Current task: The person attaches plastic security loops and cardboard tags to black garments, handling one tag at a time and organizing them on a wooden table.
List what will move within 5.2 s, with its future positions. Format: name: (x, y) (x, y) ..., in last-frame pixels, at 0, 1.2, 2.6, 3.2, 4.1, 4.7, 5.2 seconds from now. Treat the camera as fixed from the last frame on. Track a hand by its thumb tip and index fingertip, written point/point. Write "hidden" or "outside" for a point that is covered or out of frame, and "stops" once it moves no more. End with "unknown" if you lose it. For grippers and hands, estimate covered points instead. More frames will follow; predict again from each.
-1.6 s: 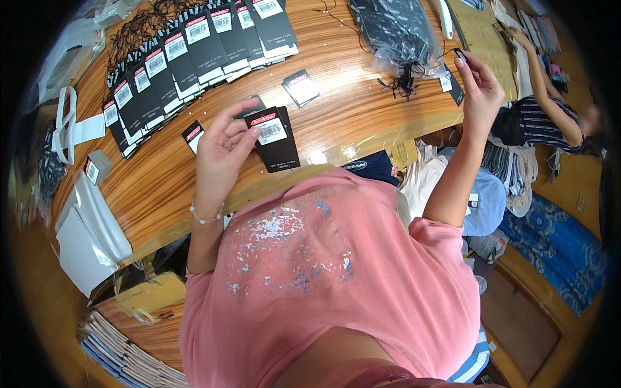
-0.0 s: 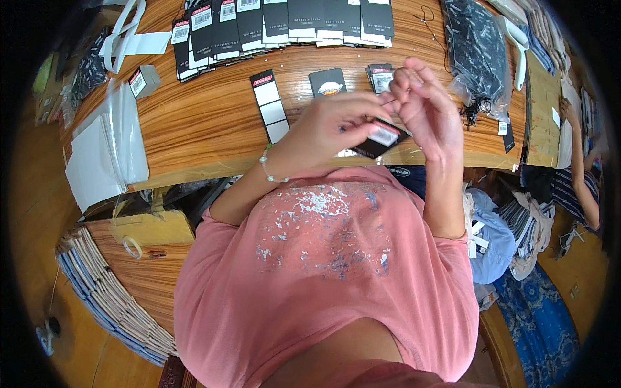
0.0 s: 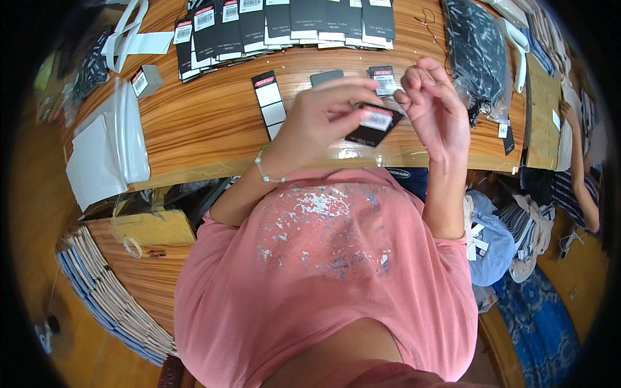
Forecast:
black hang tag with barcode label: (374, 124) (359, 82) (370, 91) (375, 101) (392, 146) (380, 144) (375, 148)
black string loop with plastic seal: (403, 91) (367, 102) (367, 106) (376, 107) (411, 107) (378, 100) (368, 100)
narrow tag with white panels: (270, 103) (270, 103) (270, 103) (270, 103) (270, 108) (268, 105) (294, 109)
left hand: (368, 119)/(379, 108) (349, 83)/(346, 61) (355, 99)/(360, 81) (357, 109)/(374, 102) (272, 99)/(255, 70) (266, 86)/(262, 70) (295, 92)/(284, 80)
right hand: (423, 83)/(411, 65) (368, 88)/(374, 92) (368, 97)/(375, 85) (387, 98)/(381, 99) (415, 84)/(406, 86) (380, 96)/(378, 78) (369, 106)/(370, 84)

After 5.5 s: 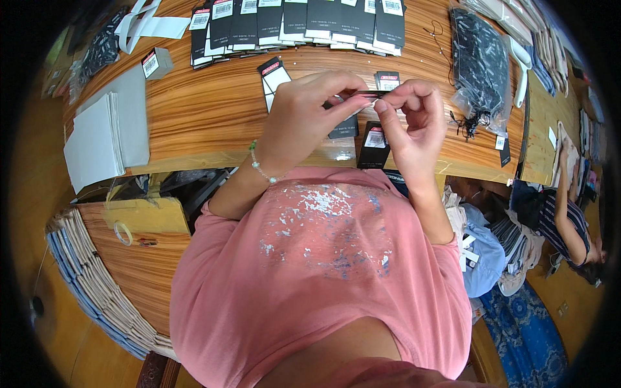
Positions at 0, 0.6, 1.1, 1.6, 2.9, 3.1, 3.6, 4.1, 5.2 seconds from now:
black hang tag with barcode label: (375, 145) (375, 146) (375, 144) (373, 144) (361, 139) (366, 140) (366, 144) (357, 139) (372, 116)
black string loop with plastic seal: (379, 105) (381, 113) (382, 123) (381, 109) (372, 103) (374, 102) (375, 96) (369, 119) (401, 118)
narrow tag with white panels: (354, 97) (369, 107) (367, 105) (364, 103) (338, 126) (346, 133) (343, 126) (335, 113) (365, 120)
left hand: (366, 102)/(358, 87) (368, 118)/(366, 98) (368, 119)/(375, 105) (365, 114)/(370, 98) (358, 93)/(368, 92) (361, 94)/(370, 93) (350, 79)/(365, 87) (348, 80)/(350, 78) (357, 85)/(361, 76)
right hand: (378, 104)/(394, 89) (380, 106)/(396, 87) (385, 110)/(403, 88) (382, 107)/(400, 94) (373, 105)/(384, 99) (373, 106)/(384, 100) (368, 103)/(382, 93) (368, 128)/(377, 120) (401, 125)/(409, 117)

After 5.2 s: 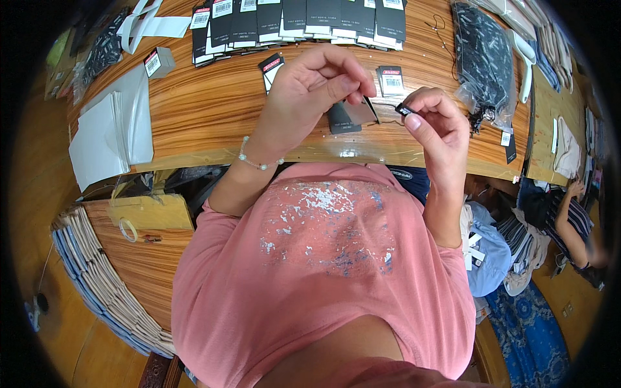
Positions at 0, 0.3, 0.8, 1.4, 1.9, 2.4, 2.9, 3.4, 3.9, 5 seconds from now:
black hang tag with barcode label: (371, 110) (378, 117) (356, 120) (348, 120) (348, 122) (356, 124) (366, 120) (375, 94) (334, 112) (236, 18)
black string loop with plastic seal: (401, 111) (401, 104) (389, 102) (383, 112) (379, 112) (377, 114) (385, 108) (398, 85) (392, 52) outside
narrow tag with white panels: (359, 112) (361, 113) (356, 118) (350, 118) (344, 118) (349, 119) (358, 116) (359, 93) (343, 126) (227, 41)
left hand: (354, 78)/(359, 69) (366, 90)/(361, 70) (371, 97)/(354, 88) (374, 117)/(366, 96) (370, 108)/(368, 95) (370, 109)/(374, 103) (379, 96)/(385, 97) (391, 124)/(394, 56) (362, 82)/(394, 56) outside
right hand: (401, 118)/(409, 110) (407, 107)/(411, 101) (397, 104)/(399, 101) (393, 107)/(391, 109) (392, 108)/(389, 111) (385, 109)/(383, 112) (395, 103)/(392, 105) (409, 82)/(405, 81) (404, 51)/(406, 49) outside

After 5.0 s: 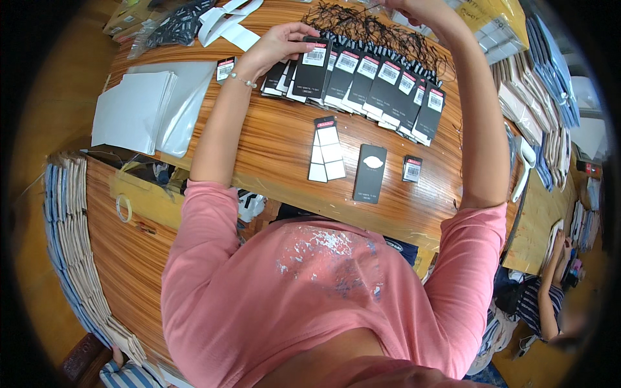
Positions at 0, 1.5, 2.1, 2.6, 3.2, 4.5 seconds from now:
black hang tag with barcode label: (311, 68) (328, 75) (328, 75) hidden hidden hidden
black hang tag with logo: (370, 174) (370, 174) (379, 176) (400, 186) (424, 190) (416, 219)
small barcode tag: (411, 170) (411, 170) (413, 168) (393, 177) (393, 171) (409, 214)
black string loop with plastic seal: hidden hidden hidden hidden (468, 217) (435, 179)
left hand: (315, 48)/(319, 37) (314, 101)/(319, 84) (368, 174)/(371, 145) (375, 167)/(379, 153) (386, 163)/(393, 146) (409, 204)/(420, 197)
right hand: outside/(378, 1) (357, 19)/(352, 13) (414, 172)/(422, 157) (393, 181)/(404, 165) (471, 219)/(473, 218) (446, 184)/(449, 170)

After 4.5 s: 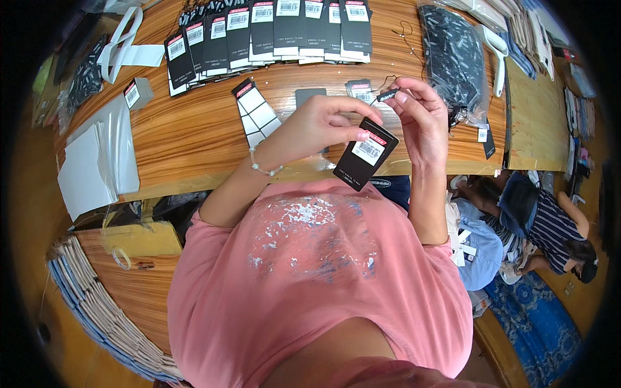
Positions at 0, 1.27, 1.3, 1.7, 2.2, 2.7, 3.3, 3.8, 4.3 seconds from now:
black hang tag with logo: (365, 155) (335, 110) (337, 105) (359, 89) (351, 105) (348, 98) (342, 95) (347, 93) (344, 111)
small barcode tag: (370, 147) (337, 100) (338, 96) (360, 85) (352, 99) (350, 95) (343, 93) (348, 93) (347, 106)
black string loop with plastic seal: (387, 95) (377, 86) (374, 92) (369, 91) (362, 90) (357, 91) (351, 101) (349, 102) (349, 89)
left hand: (365, 135)/(376, 122) (329, 99)/(329, 82) (331, 96)/(330, 78) (344, 83)/(337, 69) (345, 92)/(341, 80) (345, 99)/(342, 86) (341, 102)/(338, 90) (336, 107)/(334, 91) (339, 115)/(340, 101)
right hand: (403, 97)/(400, 80) (385, 88)/(386, 71) (378, 92)/(378, 76) (373, 93)/(378, 91) (363, 92)/(372, 94) (358, 93)/(367, 97) (351, 91)/(357, 97) (352, 93)/(355, 90) (351, 106)/(353, 94)

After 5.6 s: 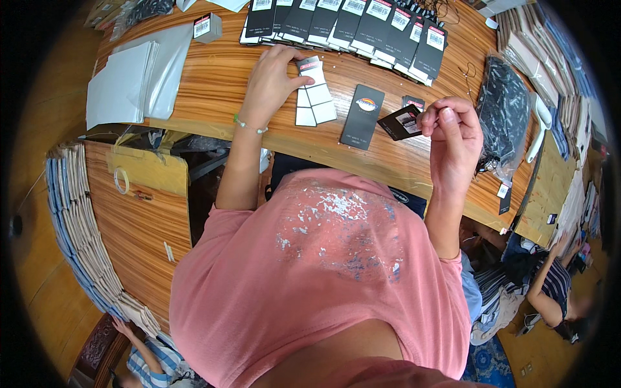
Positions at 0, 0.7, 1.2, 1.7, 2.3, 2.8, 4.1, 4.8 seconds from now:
black hang tag with logo: (401, 123) (400, 127) (402, 125) (403, 125) (402, 124) (402, 119) (409, 153) (407, 103)
small barcode tag: (408, 121) (405, 122) (408, 118) (410, 118) (409, 117) (407, 113) (413, 149) (411, 105)
black string loop with plastic seal: (427, 116) (404, 100) (411, 100) (413, 101) (410, 93) (411, 92) (471, 120) (461, 109)
narrow tag with white panels: (317, 89) (360, 89) (395, 97) (399, 98) (394, 98) (398, 99) (382, 153) (420, 110)
left hand: (311, 78)/(300, 55) (354, 77)/(350, 59) (393, 97)/(396, 86) (398, 103)/(404, 89) (397, 106)/(400, 89) (393, 102)/(399, 93) (396, 142)/(409, 104) (401, 108)/(406, 98)
right hand: (445, 111)/(438, 104) (405, 103)/(413, 90) (415, 103)/(441, 87) (419, 100)/(440, 89) (413, 94)/(427, 80) (411, 98)/(411, 88) (518, 125)/(512, 109) (498, 114)/(500, 95)

